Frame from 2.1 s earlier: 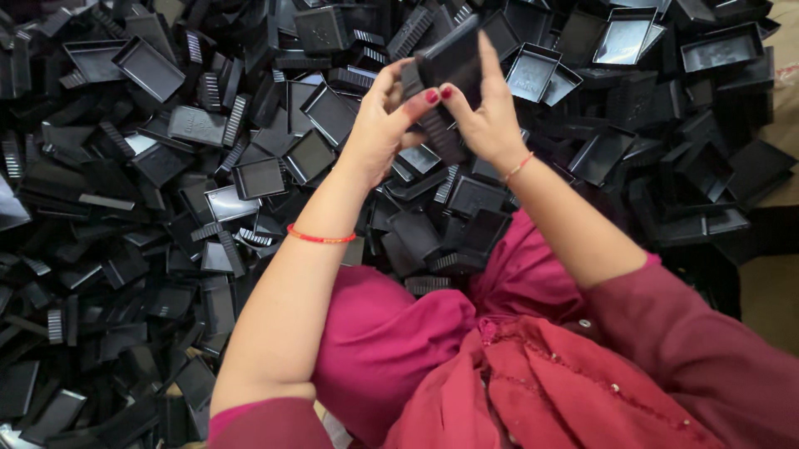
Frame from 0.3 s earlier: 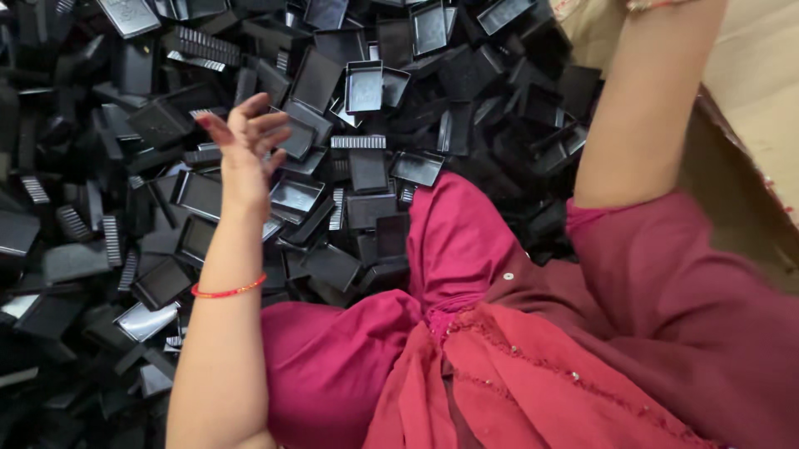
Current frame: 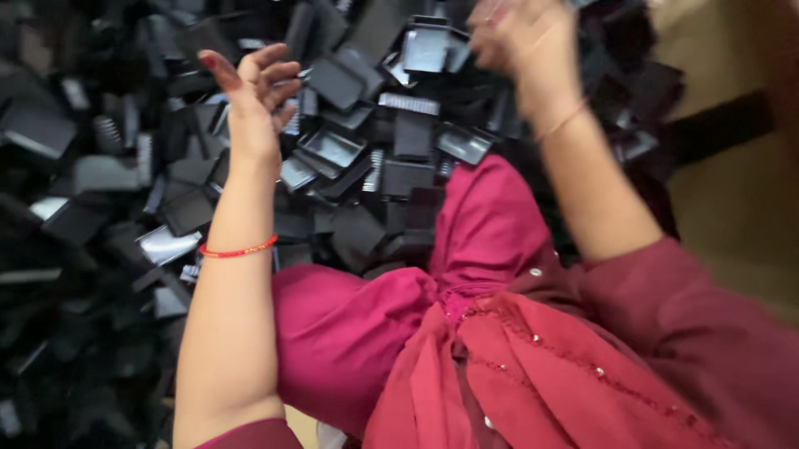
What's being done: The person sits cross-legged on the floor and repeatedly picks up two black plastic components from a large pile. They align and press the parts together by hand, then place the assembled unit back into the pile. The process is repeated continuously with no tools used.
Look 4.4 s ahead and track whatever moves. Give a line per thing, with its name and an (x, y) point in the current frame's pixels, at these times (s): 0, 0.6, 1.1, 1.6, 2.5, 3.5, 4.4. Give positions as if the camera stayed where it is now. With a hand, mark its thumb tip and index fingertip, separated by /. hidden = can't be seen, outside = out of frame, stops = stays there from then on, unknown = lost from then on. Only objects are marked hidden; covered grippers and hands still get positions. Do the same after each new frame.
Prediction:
black ribbed plastic tray: hidden (354, 74) (263, 108) (273, 112) (307, 113) hidden hidden
black plastic cover: hidden hidden (335, 79) (302, 47) (320, 103) hidden hidden
left hand: (202, 56)/(284, 50) (287, 98)/(306, 91) (241, 96)/(270, 73) (217, 75)/(240, 79) (306, 101)/(288, 64) (218, 45)/(285, 35) (266, 87)/(259, 76)

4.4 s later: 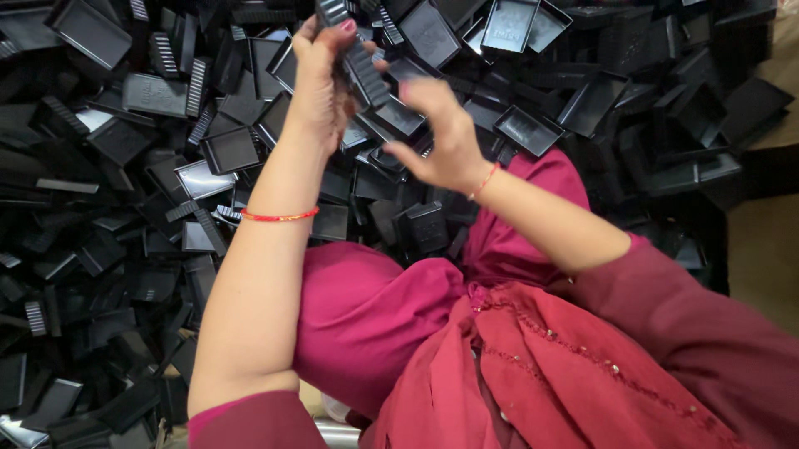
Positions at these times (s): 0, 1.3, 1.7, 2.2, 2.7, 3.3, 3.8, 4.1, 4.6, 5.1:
black ribbed plastic tray: (355, 56) (412, 61) (403, 64) (517, 33) hidden hidden hidden hidden hidden hidden
black plastic cover: hidden (441, 52) (420, 58) (540, 9) hidden hidden hidden hidden hidden hidden
black ribbed plastic tray: hidden hidden hidden hidden hidden (366, 49) (285, 58) (310, 53) (376, 50) (389, 61)
left hand: (344, 34)/(333, 20) (422, 95)/outside (411, 76)/outside outside outside (339, 56)/(321, 46) (298, 41)/(233, 7) (316, 41)/(252, 5) (372, 38)/(360, 16) (403, 76)/outside
right hand: (389, 153)/(396, 109) (448, 73)/(444, 6) (411, 112)/(426, 27) (543, 63)/(551, 34) (506, 63)/(505, 51) (401, 101)/(407, 87) (360, 35)/(371, 35) (357, 47)/(361, 41) (431, 92)/(424, 28) (441, 97)/(424, 39)

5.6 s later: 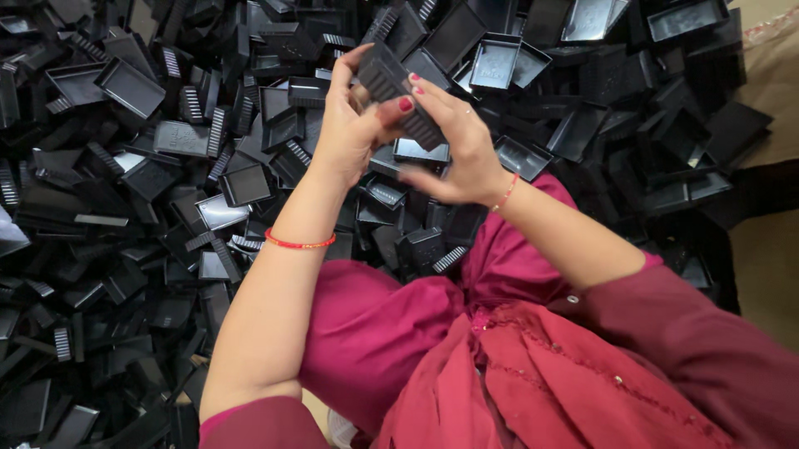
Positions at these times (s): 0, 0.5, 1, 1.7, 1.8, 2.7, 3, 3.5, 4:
black ribbed plastic tray: (399, 100) (499, 69) hidden hidden hidden hidden hidden hidden hidden
black plastic cover: (412, 91) (516, 49) hidden hidden hidden hidden hidden hidden hidden
black ribbed plastic tray: hidden hidden hidden (350, 85) (322, 77) (368, 94) (402, 106) stops
black plastic cover: hidden hidden hidden hidden hidden (393, 96) (421, 88) (431, 93) (418, 94)
left hand: (402, 108)/(376, 54) (396, 37)/(425, 21) (312, 43)/(354, 38) (347, 83)/(304, 50) (310, 75)/(270, 59) (391, 102)/(357, 52) (407, 110)/(381, 49) (413, 114)/(391, 44) (400, 104)/(378, 46)
right hand: (418, 149)/(423, 88) (539, 80)/(552, 59) (573, 41)/(574, 31) (392, 116)/(374, 96) (379, 68)/(361, 55) (416, 112)/(418, 88) (441, 107)/(423, 66) (444, 116)/(432, 69) (425, 147)/(407, 73)

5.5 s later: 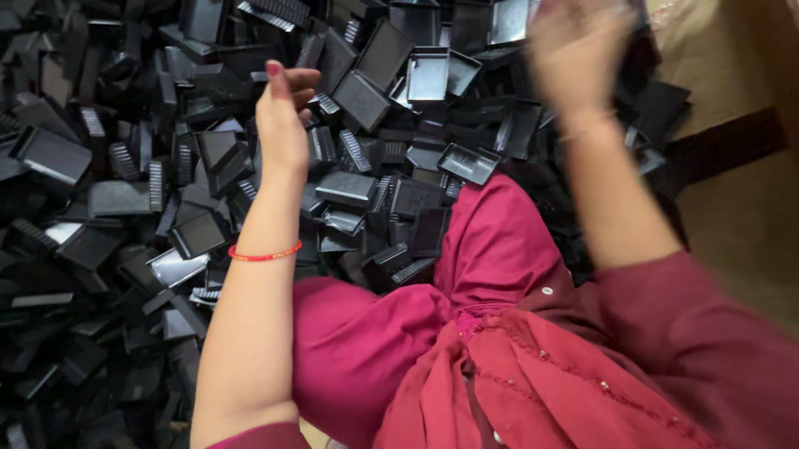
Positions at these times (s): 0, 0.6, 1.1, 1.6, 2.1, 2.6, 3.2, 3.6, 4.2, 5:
black ribbed plastic tray: hidden (328, 119) (238, 126) (277, 117) (339, 133) (348, 114) (347, 119) (344, 106) (354, 116) (351, 129)
black plastic cover: (346, 188) (346, 188) (346, 188) (328, 179) (331, 123) (318, 103) (346, 114) (333, 130) (334, 129) (340, 125)
left hand: (268, 71)/(313, 78) (298, 99)/(307, 96) (207, 111)/(210, 96) (268, 91)/(254, 73) (337, 120)/(314, 79) (359, 131)/(317, 66) (365, 141)/(319, 68) (367, 138)/(323, 67) (377, 148)/(340, 71) (356, 129)/(319, 75)

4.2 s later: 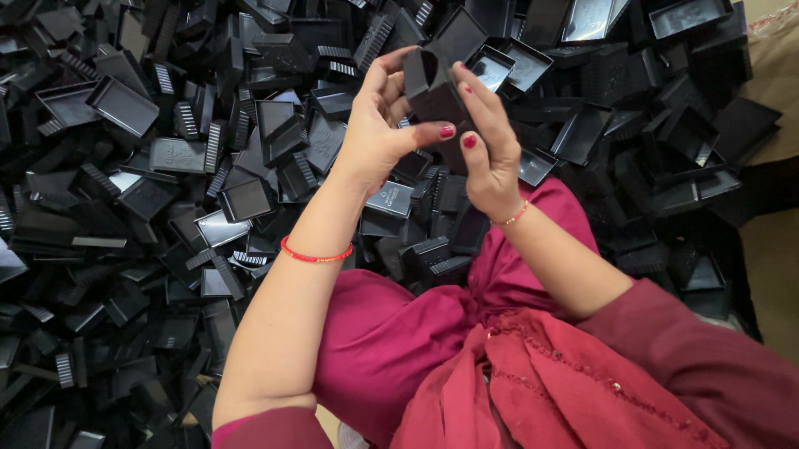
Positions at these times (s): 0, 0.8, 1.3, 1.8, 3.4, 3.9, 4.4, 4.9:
black ribbed plastic tray: hidden hidden hidden hidden (368, 91) (344, 119) (370, 117) (392, 105)
left hand: (447, 135)/(420, 51) (428, 113)/(396, 54) (437, 61)/(430, 19) (353, 61)/(376, 50) (337, 63)/(380, 73) (326, 92)/(341, 95) (373, 103)/(334, 74) (398, 96)/(372, 52)
right hand: (467, 134)/(461, 85) (435, 155)/(444, 94) (565, 98)/(560, 103) (647, 19)/(666, 12) (552, 36)/(564, 23) unknown

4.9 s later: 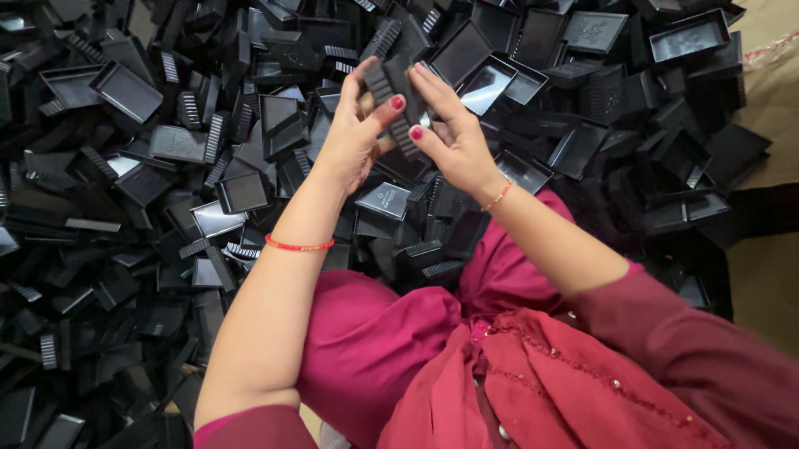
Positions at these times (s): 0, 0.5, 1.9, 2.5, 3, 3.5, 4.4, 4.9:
black plastic cover: (413, 94) (425, 106) hidden hidden hidden hidden hidden hidden
black ribbed plastic tray: hidden hidden hidden (410, 99) (320, 105) (377, 103) (452, 152) hidden
black plastic cover: (385, 201) (385, 201) (385, 201) (385, 201) (380, 198) (418, 101) (464, 139) hidden
left hand: (398, 104)/(375, 59) (417, 130)/(386, 59) (308, 61)/(346, 46) (346, 115)/(335, 93) (319, 90)/(288, 53) (389, 126)/(360, 65) (416, 94)/(423, 63) (353, 79)/(376, 50)
right hand: (419, 124)/(415, 74) (443, 130)/(432, 80) (605, 79)/(607, 65) (422, 102)/(424, 108) (379, 213)/(379, 180) (444, 119)/(430, 84) (478, 166)/(479, 160) (578, 101)/(576, 94)

